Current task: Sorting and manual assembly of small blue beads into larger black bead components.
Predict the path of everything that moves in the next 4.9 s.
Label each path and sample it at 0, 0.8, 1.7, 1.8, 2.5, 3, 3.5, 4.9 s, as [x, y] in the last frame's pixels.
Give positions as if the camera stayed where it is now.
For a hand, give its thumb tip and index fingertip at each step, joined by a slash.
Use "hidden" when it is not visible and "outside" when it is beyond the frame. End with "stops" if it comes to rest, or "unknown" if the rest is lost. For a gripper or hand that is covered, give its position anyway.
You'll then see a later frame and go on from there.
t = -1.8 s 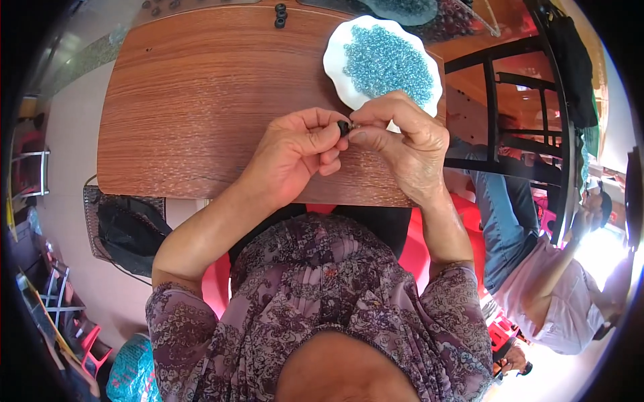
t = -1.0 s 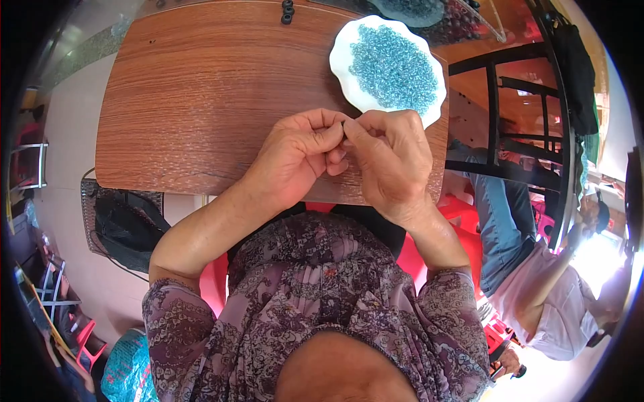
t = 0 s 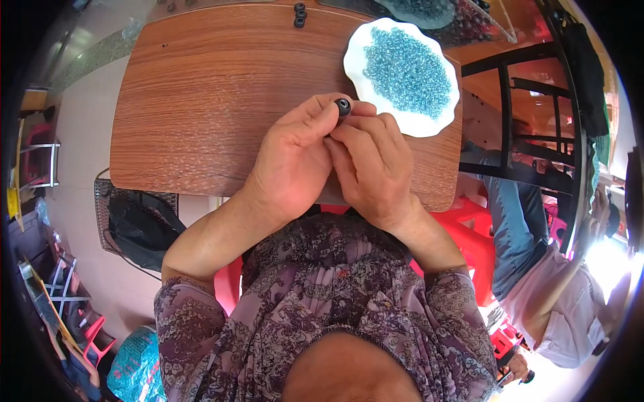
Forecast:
large black bead: [343, 106] [359, 123] [365, 132] [364, 132] [357, 127] [355, 128] [349, 126] [338, 79]
small blue bead: [343, 104] [362, 123] hidden hidden hidden hidden hidden hidden
black bead cap: [351, 129] [381, 123] [374, 131] [374, 131] [369, 125] hidden hidden hidden
left hand: [325, 102]/[352, 101] [348, 121]/[360, 116] [359, 131]/[369, 126] [358, 132]/[368, 127] [357, 127]/[363, 121] [351, 129]/[361, 122] [346, 129]/[351, 121] [335, 82]/[336, 75]
right hand: [340, 140]/[337, 127] [383, 137]/[389, 117] [381, 139]/[381, 126] [381, 139]/[380, 124] [377, 132]/[374, 118] [357, 139]/[363, 112] [349, 133]/[359, 120] [368, 124]/[379, 85]

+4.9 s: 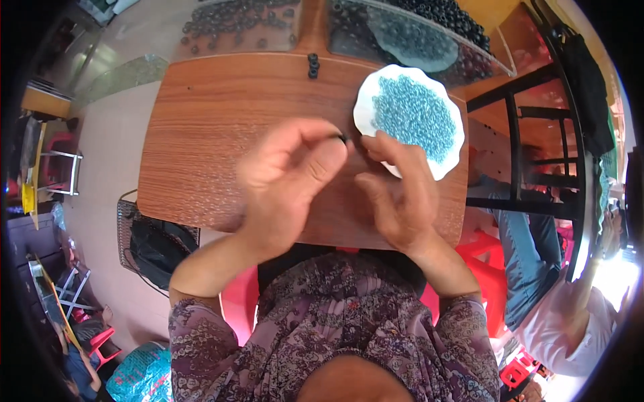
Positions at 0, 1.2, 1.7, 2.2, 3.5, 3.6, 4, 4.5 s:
large black bead: [313, 74] [335, 96] [376, 135] [380, 159] [359, 157] [358, 157] [359, 158] [392, 137]
left hand: [338, 143]/[340, 134] [327, 96]/[328, 95] [356, 117]/[371, 119] [365, 156]/[377, 148] [353, 157]/[359, 152] [352, 157]/[359, 152] [354, 157]/[361, 152] [390, 143]/[390, 128]
right hand: [373, 173]/[380, 139] [391, 130]/[391, 114] [376, 147]/[375, 120] [385, 164]/[386, 143] [407, 145]/[405, 137] [409, 145]/[408, 137] [414, 142]/[414, 130] [401, 147]/[400, 135]

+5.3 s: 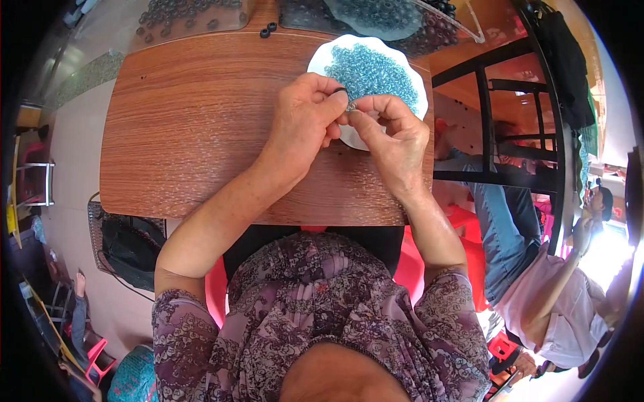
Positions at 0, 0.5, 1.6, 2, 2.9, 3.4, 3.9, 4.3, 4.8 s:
large black bead: [340, 91] [346, 91] [336, 90] [338, 91] [288, 86] [274, 82] [321, 127] [328, 125] [328, 104]
small blue bead: [351, 107] hidden [342, 107] [363, 103] hidden hidden [332, 129] [337, 125] [342, 122]
left hand: [346, 94]/[346, 93] [344, 96]/[340, 86] [339, 94]/[339, 88] [341, 98]/[340, 88] [277, 87]/[279, 80] [274, 85]/[273, 79] [316, 129]/[324, 121] [324, 129]/[331, 119] [324, 110]/[334, 105]
right hand: [353, 116]/[357, 107] [354, 115]/[360, 108] [351, 114]/[354, 105] [366, 112]/[370, 102] [377, 131]/[379, 120] [370, 131]/[372, 120] [345, 134]/[345, 123] [343, 131]/[347, 122] [346, 132]/[343, 107]

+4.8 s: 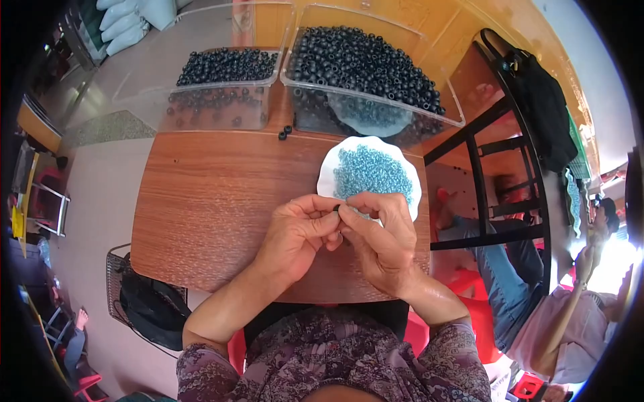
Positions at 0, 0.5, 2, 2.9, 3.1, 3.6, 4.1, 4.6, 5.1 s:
large black bead: [337, 208] [351, 219] [346, 242] stops
small blue bead: [348, 221] [352, 219] [348, 243] stops
left hand: [334, 213]/[342, 207] [344, 220]/[351, 217] [343, 242]/[349, 239] stops
right hand: [351, 230]/[348, 212] [402, 103]/[396, 96] [354, 62]/[351, 53] [354, 60]/[353, 60] [369, 56]/[366, 58] [367, 62]/[360, 61] [357, 70]/[360, 66] [360, 71]/[361, 71] [365, 70]/[368, 68]

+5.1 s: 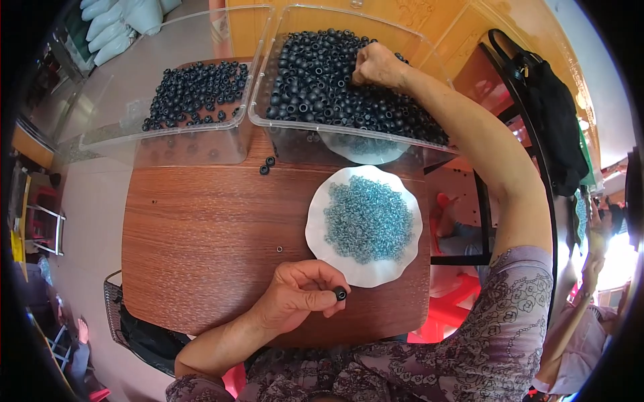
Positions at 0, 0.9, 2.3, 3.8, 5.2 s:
large black bead: [340, 292] [342, 304] [352, 303] [335, 299] [320, 284]
black bead cap: hidden [372, 293] [363, 307] hidden hidden
left hand: [333, 295]/[340, 287] [333, 306]/[346, 296] [343, 308]/[351, 295] [331, 301]/[337, 297] [316, 284]/[328, 275]
right hand: [356, 78]/[360, 74] [372, 302]/[375, 282] [360, 315]/[367, 303] [339, 294]/[342, 297] [331, 285]/[326, 275]

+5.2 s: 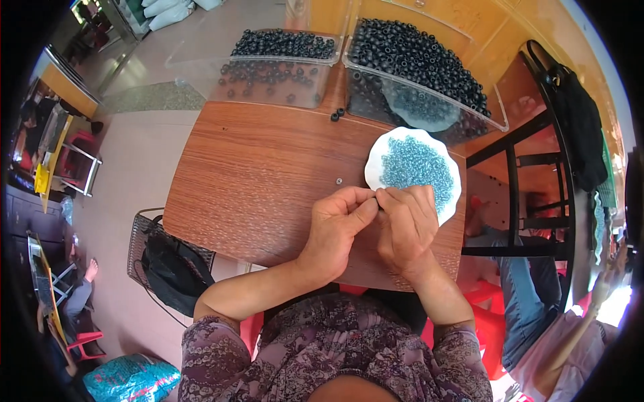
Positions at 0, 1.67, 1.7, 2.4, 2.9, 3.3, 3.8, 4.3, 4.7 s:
large black bead: [335, 118] [335, 137] [337, 141] [350, 174] [368, 186] [375, 188] [379, 188] [384, 183] [378, 182]
small blue bead: [339, 181] hidden hidden [359, 177] [373, 186] [380, 188] [382, 186] [384, 183] [377, 184]
left hand: [373, 200]/[383, 197] [326, 135]/[328, 131] [330, 138]/[332, 134] [347, 172]/[354, 167] [363, 186]/[372, 179] [369, 189]/[378, 183] [376, 189]/[385, 186] [378, 183]/[385, 184] [371, 183]/[380, 183]
right hand: [385, 207]/[385, 189] [369, 186]/[367, 178] [371, 183]/[370, 174] [368, 184]/[367, 172] [381, 193]/[383, 186] [390, 193]/[388, 184] [398, 217]/[395, 191] [469, 81]/[466, 74] [418, 59]/[413, 58]

